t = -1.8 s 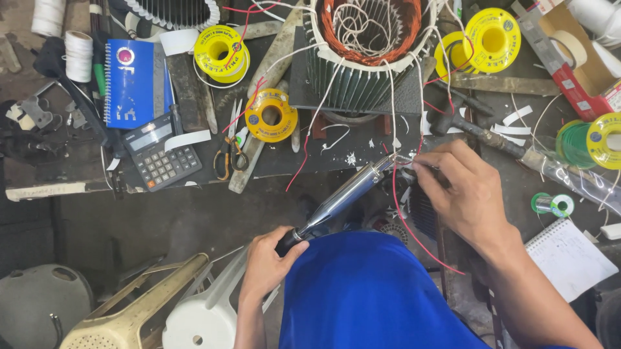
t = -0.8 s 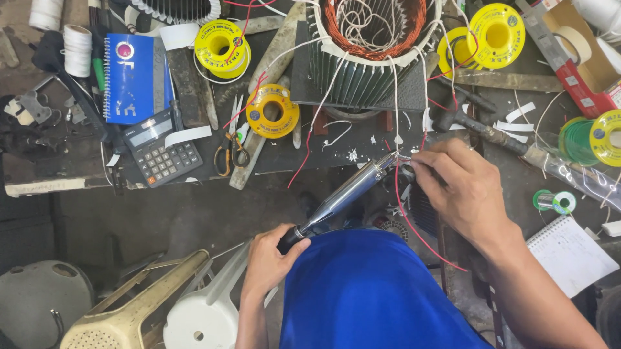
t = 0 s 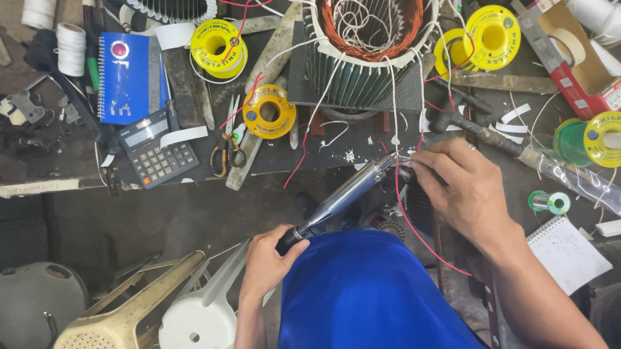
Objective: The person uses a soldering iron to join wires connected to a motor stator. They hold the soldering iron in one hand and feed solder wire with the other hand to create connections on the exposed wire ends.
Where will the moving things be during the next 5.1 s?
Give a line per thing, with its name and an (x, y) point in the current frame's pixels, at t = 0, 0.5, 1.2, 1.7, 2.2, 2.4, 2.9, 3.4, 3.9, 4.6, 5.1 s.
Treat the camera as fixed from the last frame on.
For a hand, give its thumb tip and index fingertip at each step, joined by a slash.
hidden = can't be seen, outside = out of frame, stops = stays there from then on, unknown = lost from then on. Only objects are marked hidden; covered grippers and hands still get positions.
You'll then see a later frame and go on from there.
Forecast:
short piece of solder wire: (408, 159) (403, 157) (403, 156) (405, 156) (407, 154) (406, 157) (428, 166) (414, 188) (428, 168) (407, 164) (405, 162)
right hand: (416, 163)/(415, 157) (409, 161)/(411, 162) (411, 163)/(410, 153) (412, 163)/(412, 154) (414, 163)/(414, 154) (414, 162)/(414, 154) (413, 179)/(417, 181) (395, 198)/(398, 199) (444, 171)/(418, 156) (417, 167)/(416, 165) (414, 167)/(416, 164)

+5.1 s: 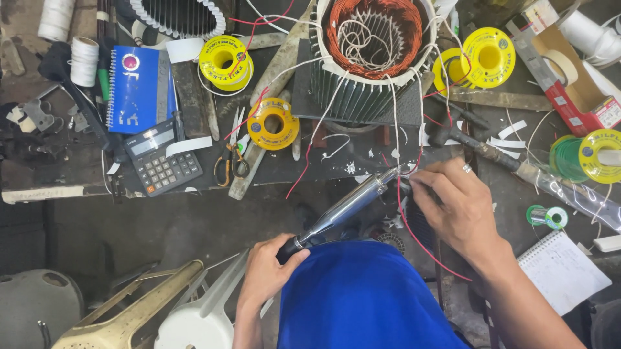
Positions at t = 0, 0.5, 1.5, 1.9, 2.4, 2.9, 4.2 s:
chrome soldering iron with black handle: (337, 213) (337, 215) (335, 214) (336, 214) (336, 214) (336, 214) (322, 212)
short piece of solder wire: (406, 175) (408, 175) (403, 176) (403, 175) (403, 174) (403, 173) (418, 206)
right hand: (414, 180)/(415, 177) (415, 179)/(417, 176) (409, 179)/(411, 176) (410, 178)/(412, 176) (410, 176)/(412, 174) (412, 178)/(410, 172) (392, 203)/(396, 199)

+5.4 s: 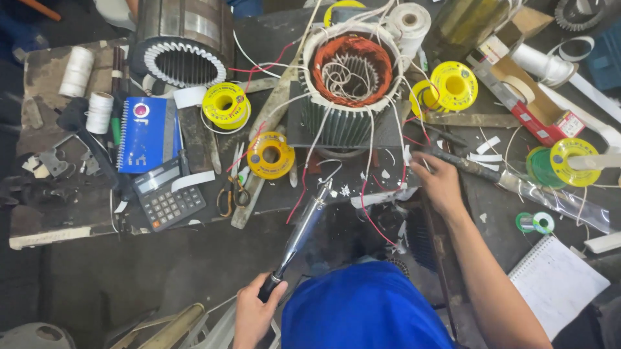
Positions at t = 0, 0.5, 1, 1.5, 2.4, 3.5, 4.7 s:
chrome soldering iron with black handle: (299, 238) (307, 244) (320, 234) (307, 239) (308, 228) (333, 227) (327, 225)
short piece of solder wire: (426, 165) (420, 156) (412, 167) (380, 193) (403, 184) (426, 203) (393, 220)
motor stator with copper windings: (349, 84) (352, 77) (359, 75) stops
left hand: (284, 284)/(280, 279) (304, 290)/(299, 291) (312, 281)/(306, 279) (300, 285)/(295, 283) (297, 271)/(291, 272) (314, 265)/(308, 263) (308, 264)/(302, 262)
right hand: (412, 164)/(411, 156) (404, 158)/(406, 139) (401, 170)/(394, 156) (368, 194)/(363, 187) (383, 181)/(378, 174) (393, 206)/(407, 191) (368, 230)/(365, 216)

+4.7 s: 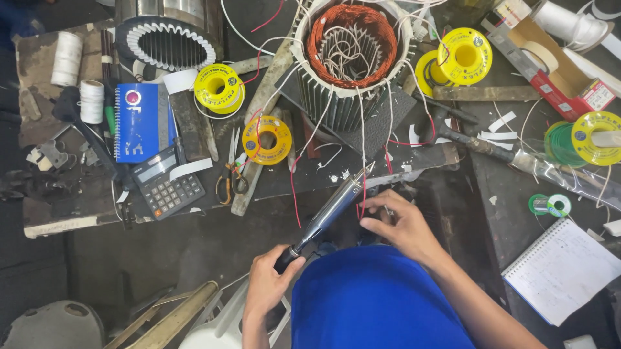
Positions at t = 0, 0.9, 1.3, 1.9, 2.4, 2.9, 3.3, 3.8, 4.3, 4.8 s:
short piece of solder wire: (389, 211) (399, 210) (415, 196) (394, 177) (383, 180) (386, 178) (388, 178) stops
right hand: (363, 223)/(360, 208) (375, 218)/(375, 218) (412, 206)/(393, 186) (408, 184)/(403, 172) (390, 184)/(397, 184) (392, 182)/(400, 183) (393, 180)/(399, 182) (399, 177)/(406, 179) stops

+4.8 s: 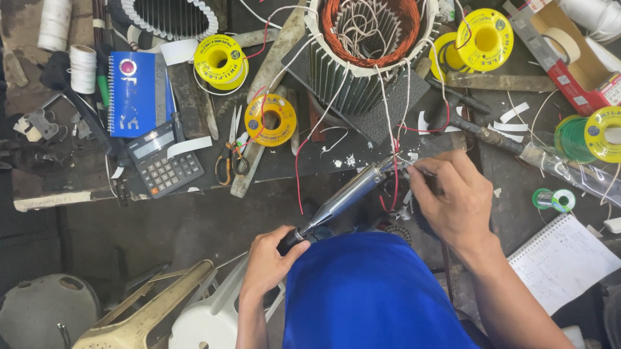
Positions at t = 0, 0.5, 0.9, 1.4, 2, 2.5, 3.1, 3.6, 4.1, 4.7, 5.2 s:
short piece of solder wire: (406, 163) (416, 180) (406, 192) (412, 189) (420, 161) (413, 157) (408, 159) (405, 160) (406, 159) (402, 159) (398, 159)
right hand: (412, 165)/(420, 168) (386, 197)/(388, 195) (381, 204)/(381, 204) (389, 201)/(390, 196) (428, 173)/(413, 155) (424, 165)/(425, 164) (415, 165)/(418, 164) (413, 166)/(416, 166) (415, 165)/(419, 163) (411, 164)/(413, 160) (405, 165)/(410, 161)

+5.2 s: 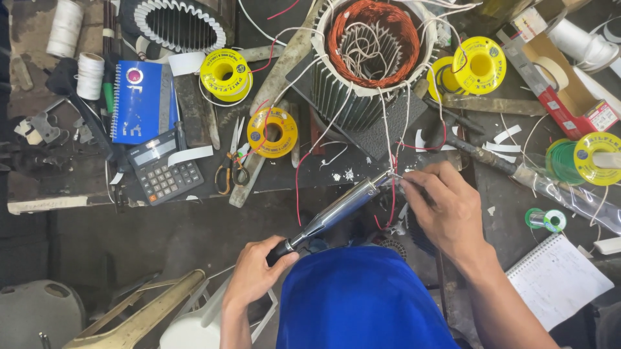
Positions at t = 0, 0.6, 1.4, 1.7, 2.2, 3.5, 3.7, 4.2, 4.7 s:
chrome soldering iron with black handle: (329, 216) (328, 217) (325, 217) (324, 217) (326, 217) (327, 215) (326, 214) (295, 221) (285, 219)
short piece of solder wire: (398, 175) (402, 178) (396, 178) (394, 178) (394, 177) (405, 196) (401, 207) (397, 201) (388, 194)
left hand: (299, 253)/(291, 248) (299, 254)/(293, 249) (296, 253)/(289, 251) (296, 253)/(288, 249) (296, 253)/(288, 247) (296, 251)/(288, 249) (294, 251)/(286, 248) (272, 264)/(267, 267) (272, 266)/(269, 268)
right hand: (404, 182)/(409, 178) (410, 184)/(413, 181) (407, 186)/(403, 176) (405, 187)/(401, 178) (405, 186)/(402, 177) (386, 210)/(395, 204) (386, 209)/(387, 211) (387, 199)/(391, 199) (376, 194)/(383, 201)

